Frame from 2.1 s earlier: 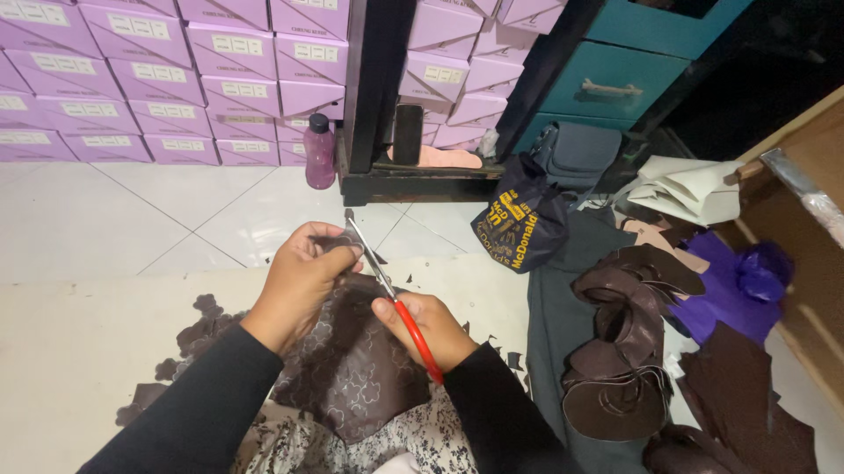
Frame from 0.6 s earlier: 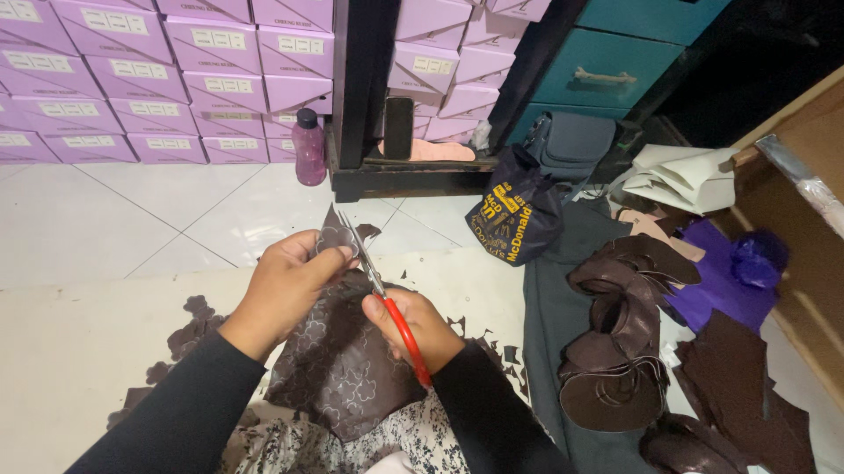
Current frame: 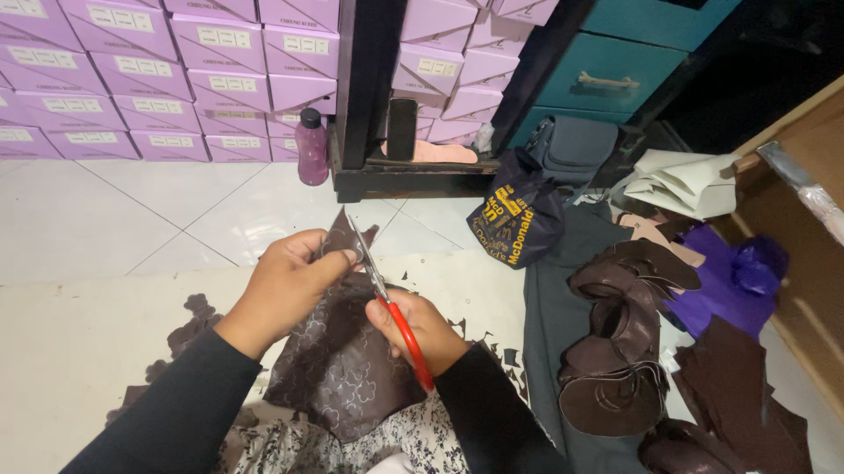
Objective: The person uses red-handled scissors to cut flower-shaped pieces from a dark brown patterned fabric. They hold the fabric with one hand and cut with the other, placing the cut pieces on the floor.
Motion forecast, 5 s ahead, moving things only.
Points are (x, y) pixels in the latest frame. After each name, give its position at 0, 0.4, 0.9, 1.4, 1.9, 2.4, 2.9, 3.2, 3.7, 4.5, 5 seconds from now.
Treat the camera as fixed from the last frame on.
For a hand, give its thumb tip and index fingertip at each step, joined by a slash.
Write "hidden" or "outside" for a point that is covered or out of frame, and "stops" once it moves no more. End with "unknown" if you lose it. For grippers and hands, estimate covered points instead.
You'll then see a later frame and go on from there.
red-handled scissors: (385, 298) (390, 294) (391, 304) (402, 308) (401, 299) (397, 308) (402, 293) (409, 285) (396, 284) (394, 295) (368, 282)
small brown fabric flower piece: (346, 238) (346, 235) (347, 243) (367, 253) (367, 244) (359, 256) (367, 243) (372, 239) (360, 231) (353, 238) (327, 226)
left hand: (348, 256)/(357, 257) (348, 252)/(355, 257) (344, 256)/(356, 259) (363, 259)/(364, 254) (364, 251)/(363, 244) (358, 263)/(354, 262) (367, 245)/(356, 246) (375, 238)/(362, 239) (356, 231)/(352, 234) (352, 240)/(345, 242) (326, 231)/(320, 228)
right hand: (370, 300)/(378, 323) (378, 297)/(389, 326) (379, 309)/(396, 339) (388, 313)/(396, 336) (387, 302)/(395, 326) (381, 313)/(389, 335) (388, 290)/(393, 317) (396, 283)/(405, 313) (381, 290)/(389, 313) (380, 298)/(399, 328) (355, 286)/(369, 314)

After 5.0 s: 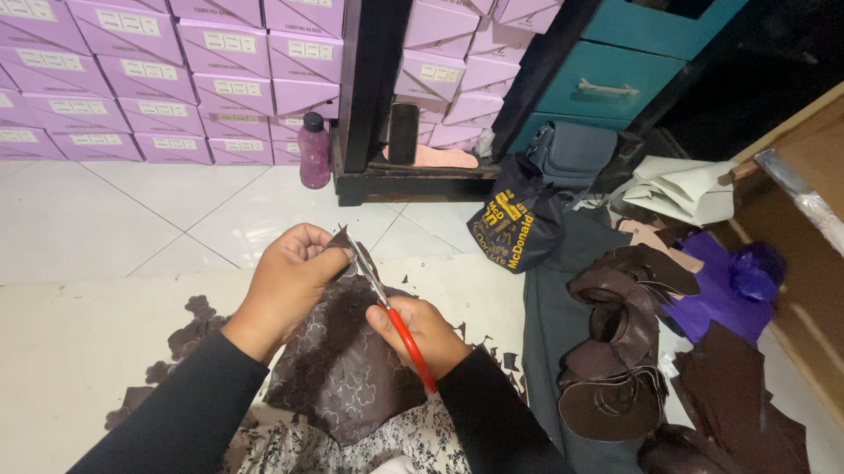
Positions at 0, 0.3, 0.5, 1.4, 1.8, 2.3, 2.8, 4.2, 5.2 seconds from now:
red-handled scissors: (386, 305) (406, 312) (411, 310) (454, 250) (465, 245) (379, 269) (399, 270) (394, 273) (396, 279)
small brown fabric flower piece: (346, 248) (355, 250) (362, 253) (382, 273) (395, 249) (339, 204) (361, 202) (350, 204) (352, 219)
left hand: (345, 253)/(339, 249) (358, 259)/(351, 253) (364, 264)/(361, 253) (388, 287)/(392, 257) (388, 259)/(382, 271) (336, 209)/(335, 218) (361, 209)/(361, 218) (341, 205)/(344, 215) (352, 219)/(353, 227)
right hand: (373, 310)/(386, 338) (389, 317)/(408, 348) (398, 311)/(414, 344) (407, 277)/(425, 271) (424, 256)/(435, 257) (357, 279)/(366, 304) (384, 267)/(386, 303) (378, 277)/(397, 307) (383, 282)/(397, 310)

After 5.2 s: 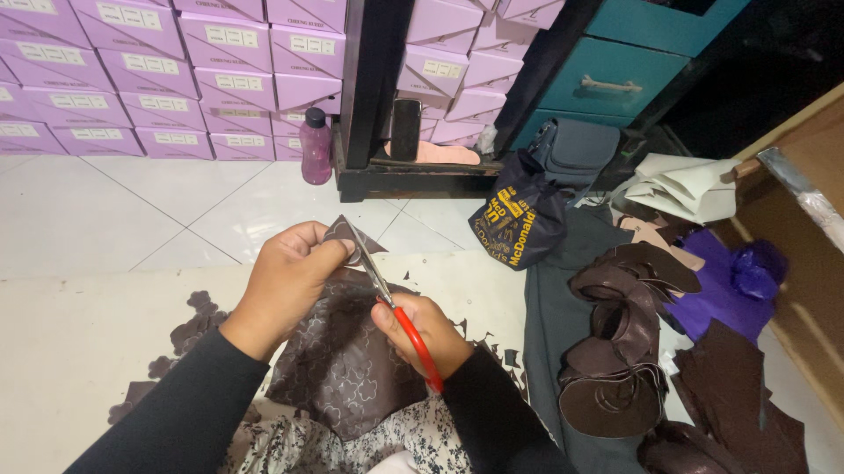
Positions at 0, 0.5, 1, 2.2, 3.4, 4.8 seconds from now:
small brown fabric flower piece: (347, 242) (348, 255) (365, 268) (345, 256) (332, 237) (350, 251)
left hand: (346, 243)/(348, 251) (349, 260)/(350, 256) (367, 267)/(357, 274) (346, 253)/(342, 255) (339, 246)/(341, 239) (351, 263)/(342, 236)
right hand: (378, 308)/(392, 334) (372, 316)/(374, 336) (385, 318)/(389, 343) (373, 305)/(388, 335) (378, 304)/(386, 332) (377, 317)/(390, 345)

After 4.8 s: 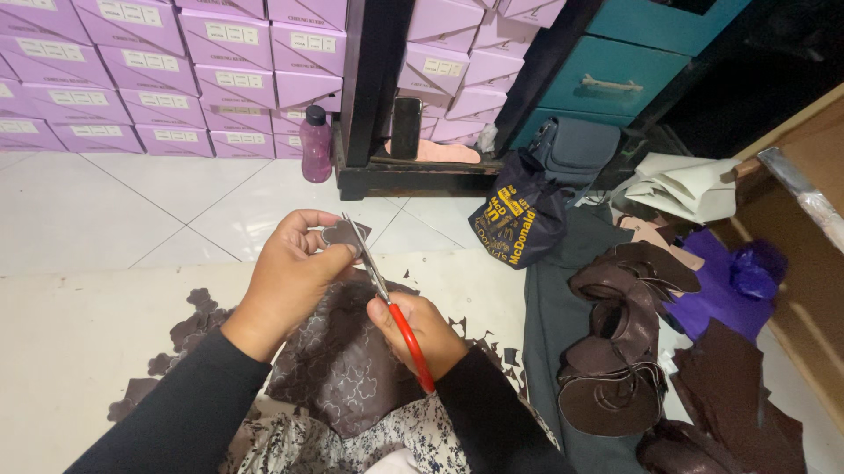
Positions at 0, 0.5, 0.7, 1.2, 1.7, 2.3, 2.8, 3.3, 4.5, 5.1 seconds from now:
red-handled scissors: (386, 300) (385, 300) (385, 301) (382, 298) (380, 293) (382, 295) (378, 302) (372, 300) (365, 309) (361, 309)
small brown fabric flower piece: (346, 237) (347, 248) (348, 251) (349, 249) (344, 245) (348, 250) (335, 253) (329, 249) (320, 251) (318, 257)
left hand: (346, 249)/(337, 222) (349, 254)/(347, 253) (352, 252)/(349, 256) (354, 252)/(348, 260) (343, 244)/(346, 242) (347, 247)/(351, 253) (338, 247)/(340, 253) (339, 248)/(344, 250) (326, 257)/(322, 247) (320, 264)/(315, 251)
right hand: (372, 303)/(386, 332) (373, 306)/(378, 331) (372, 305)/(377, 329) (364, 297)/(364, 325) (365, 297)/(375, 326) (367, 298)/(371, 323) (362, 305)/(381, 335) (358, 303)/(363, 329) (350, 314)/(368, 347) (346, 317)/(348, 341)

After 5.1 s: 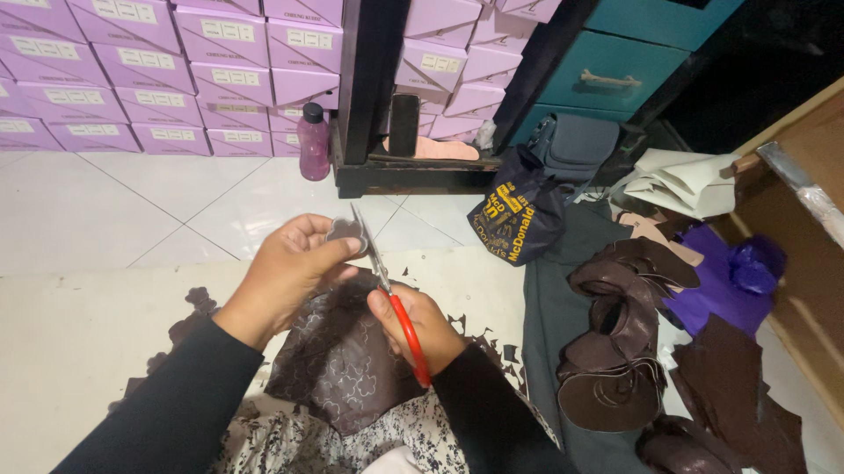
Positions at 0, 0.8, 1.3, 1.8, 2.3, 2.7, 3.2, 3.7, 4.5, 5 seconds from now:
red-handled scissors: (389, 290) (390, 294) (391, 302) (387, 303) (390, 300) (388, 294) (426, 278) (441, 261) (481, 263) (442, 260)
left hand: (349, 244)/(343, 231) (354, 248)/(362, 251) (344, 248)/(356, 250) (347, 245)/(355, 251) (352, 252)/(352, 249) (361, 246)/(354, 255) (346, 238)/(350, 247) (230, 287)/(196, 266) (338, 326)/(291, 314) (320, 319)/(274, 317)
right hand: (376, 296)/(375, 321) (374, 295)/(378, 322) (377, 303)/(391, 334) (375, 309)/(385, 334) (379, 304)/(388, 330) (375, 298)/(383, 327) (412, 269)/(407, 298) (446, 256)/(419, 284) (476, 280)/(458, 299) (432, 270)/(427, 294)

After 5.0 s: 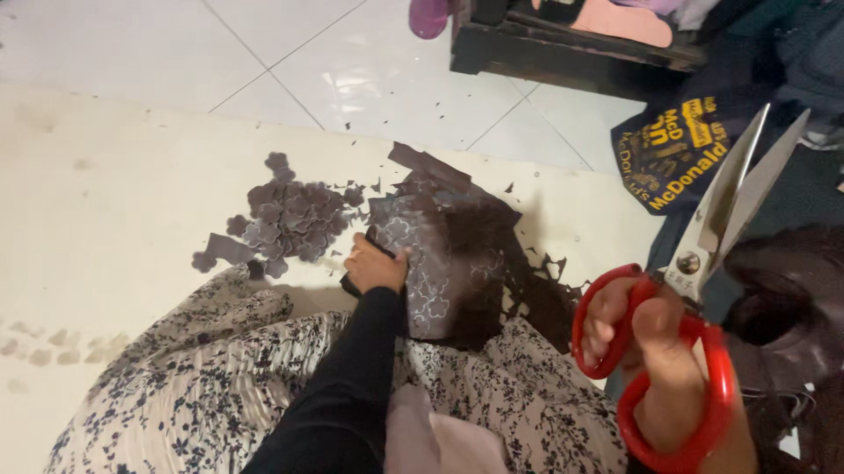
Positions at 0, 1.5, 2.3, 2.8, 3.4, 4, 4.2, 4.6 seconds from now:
red-handled scissors: (681, 280) (617, 243) (615, 251) (671, 286) (604, 236) (607, 238) (589, 234) (574, 242)
short brown fabric strip: (229, 249) (229, 249) (229, 249) (229, 249) (229, 249) (271, 240) (287, 238) (294, 233)
left hand: (411, 252)/(358, 235) (408, 245)/(364, 229) (358, 175)/(355, 171) (376, 184)/(376, 185) (476, 201)/(481, 193) (264, 202)/(221, 206) (267, 203)/(242, 210) (278, 207)/(261, 210)
right hand: (662, 305)/(612, 322) (580, 260)/(571, 286) (579, 256)/(578, 281) (633, 301)/(619, 324) (573, 246)/(581, 261) (570, 260)/(586, 270) (560, 259)/(567, 262) (537, 259)/(550, 265)

